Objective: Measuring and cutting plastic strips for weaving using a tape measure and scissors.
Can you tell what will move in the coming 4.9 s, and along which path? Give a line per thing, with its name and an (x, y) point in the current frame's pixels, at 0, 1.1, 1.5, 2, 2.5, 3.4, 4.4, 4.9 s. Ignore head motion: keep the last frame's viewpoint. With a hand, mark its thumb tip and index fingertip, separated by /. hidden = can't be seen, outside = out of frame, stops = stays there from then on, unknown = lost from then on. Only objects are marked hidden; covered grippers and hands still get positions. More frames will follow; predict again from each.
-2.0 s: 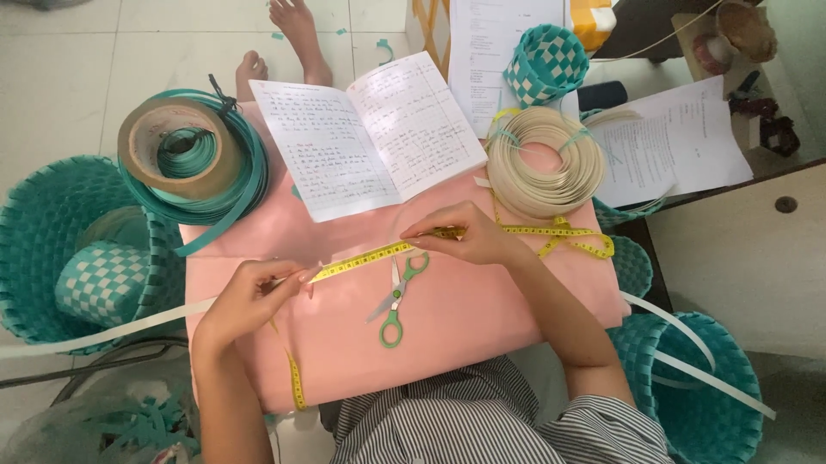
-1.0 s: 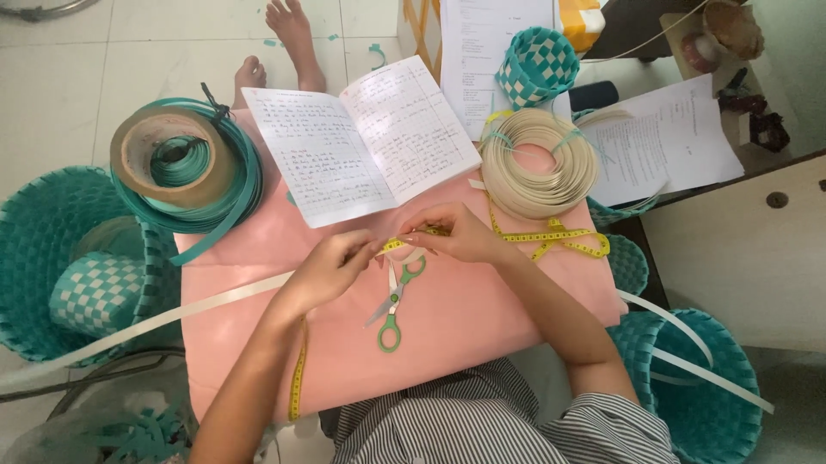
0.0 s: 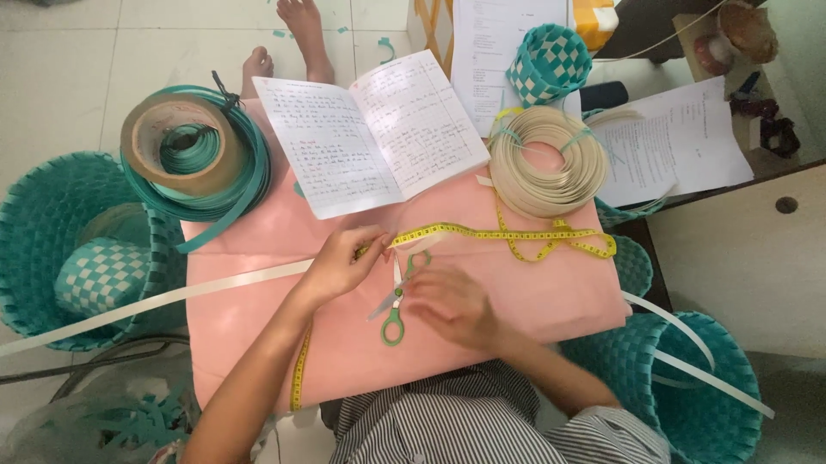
yellow tape measure: (408, 237) (413, 241) (406, 242) (380, 235) (381, 247) (392, 250) (408, 243) (407, 244)
green-handled scissors: (396, 296) (388, 311) (389, 310) (389, 310) (389, 310) (389, 310) (383, 316) (386, 316)
cream plastic strip: (271, 273) (276, 272) (267, 263) (241, 262) (242, 276) (281, 283) stops
left hand: (382, 240)/(384, 255) (389, 245)/(391, 255) (367, 247)/(374, 258) (333, 242)/(342, 255) (338, 248)/(340, 265) (371, 247)/(371, 267) stops
right hand: (400, 314)/(394, 279) (392, 339)/(385, 312) (453, 228)/(449, 216) (410, 227)/(406, 218) (410, 241)/(404, 236) (405, 246)/(401, 242) (413, 328)/(406, 289) (408, 338)/(403, 281)

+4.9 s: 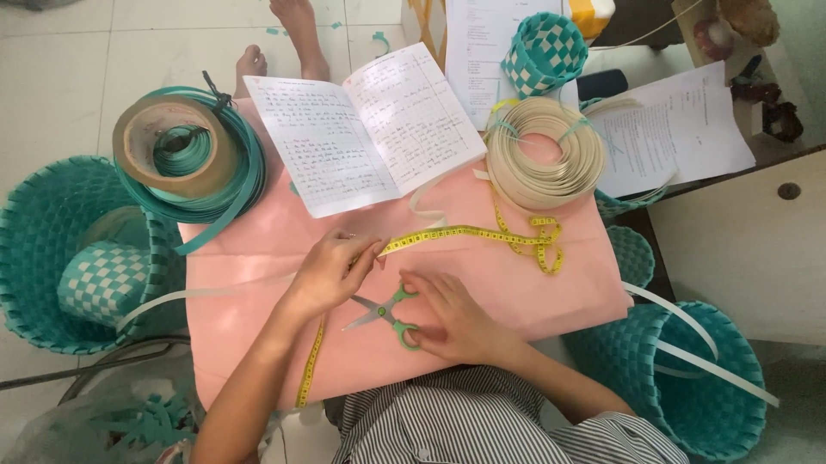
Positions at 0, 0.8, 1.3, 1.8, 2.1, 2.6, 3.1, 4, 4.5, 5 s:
green-handled scissors: (385, 312) (440, 302) (399, 282) stops
right hand: (407, 333)/(400, 277) (445, 324)/(438, 291) (390, 311)/(391, 281) (386, 310)/(391, 285) (385, 312)/(391, 284) (386, 312)/(390, 284) (388, 310)/(389, 281) (388, 312)/(389, 283) stops

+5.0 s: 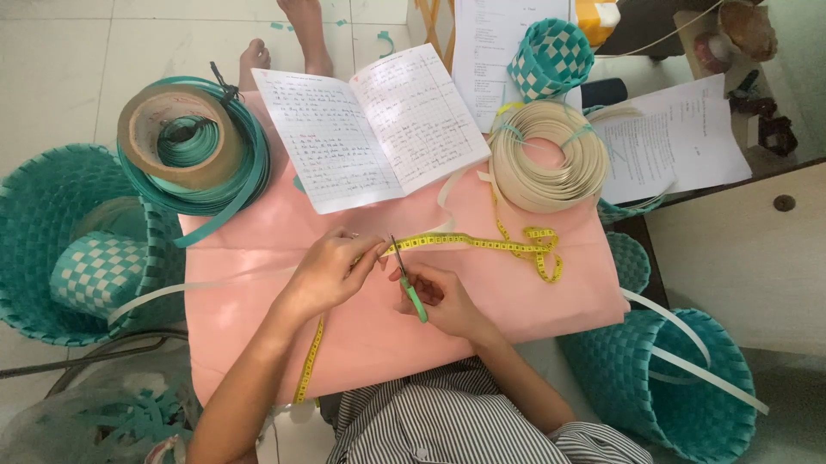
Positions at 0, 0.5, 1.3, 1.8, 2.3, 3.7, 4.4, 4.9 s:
yellow tape measure: (410, 242) (411, 242) (408, 240) (391, 228) (408, 233) (416, 237) stops
cream plastic strip: (284, 268) (284, 267) (282, 267) (274, 269) (259, 282) (244, 296) stops
left hand: (374, 251)/(380, 256) (375, 248)/(371, 260) (372, 241)/(378, 256) (362, 251)/(379, 242) (366, 255)/(371, 275) (368, 264)/(386, 276) stops

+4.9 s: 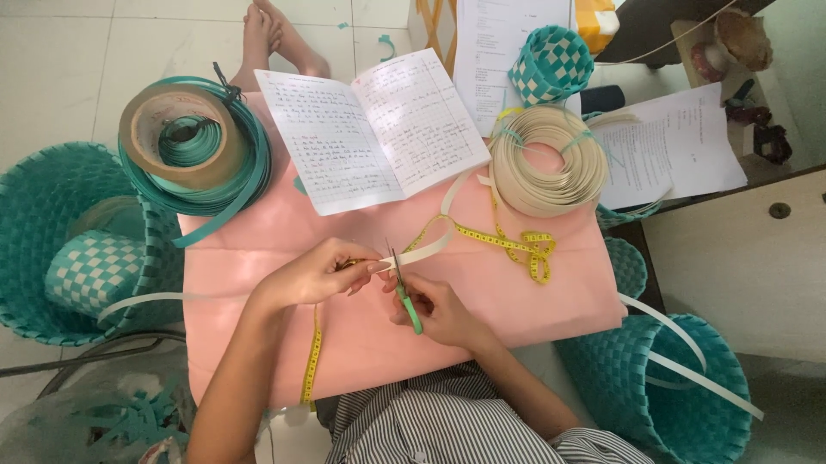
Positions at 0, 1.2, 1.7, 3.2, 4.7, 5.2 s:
green-handled scissors: (401, 290) (401, 287) (402, 287) (404, 289) (418, 286) (418, 286)
cream plastic strip: (243, 298) (243, 297) (242, 297) (243, 296) (296, 292) (446, 254)
left hand: (373, 264)/(390, 277) (368, 265)/(388, 273) (372, 265)/(390, 276) (373, 267)/(389, 279) (408, 284)/(420, 274) (386, 274)/(410, 261)
right hand: (387, 319)/(387, 291) (388, 319)/(390, 294) (389, 318)/(392, 293) (389, 317)/(391, 293) (419, 279)/(419, 264) (718, 260)/(721, 260)

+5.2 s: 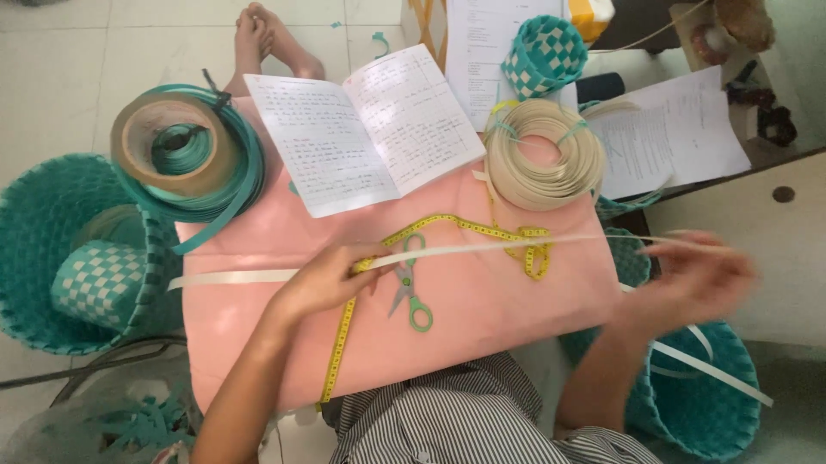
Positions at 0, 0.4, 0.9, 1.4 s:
yellow tape measure: (400, 235) (405, 234) (464, 231) (449, 225)
cream plastic strip: (432, 253) (408, 259) (417, 286) outside
left hand: (373, 276)/(397, 261) (366, 266)/(383, 260) (392, 288)/(416, 273) (405, 277)/(418, 258)
right hand: (704, 250)/(707, 250) (623, 288)/(598, 271) (444, 336)/(450, 320) outside

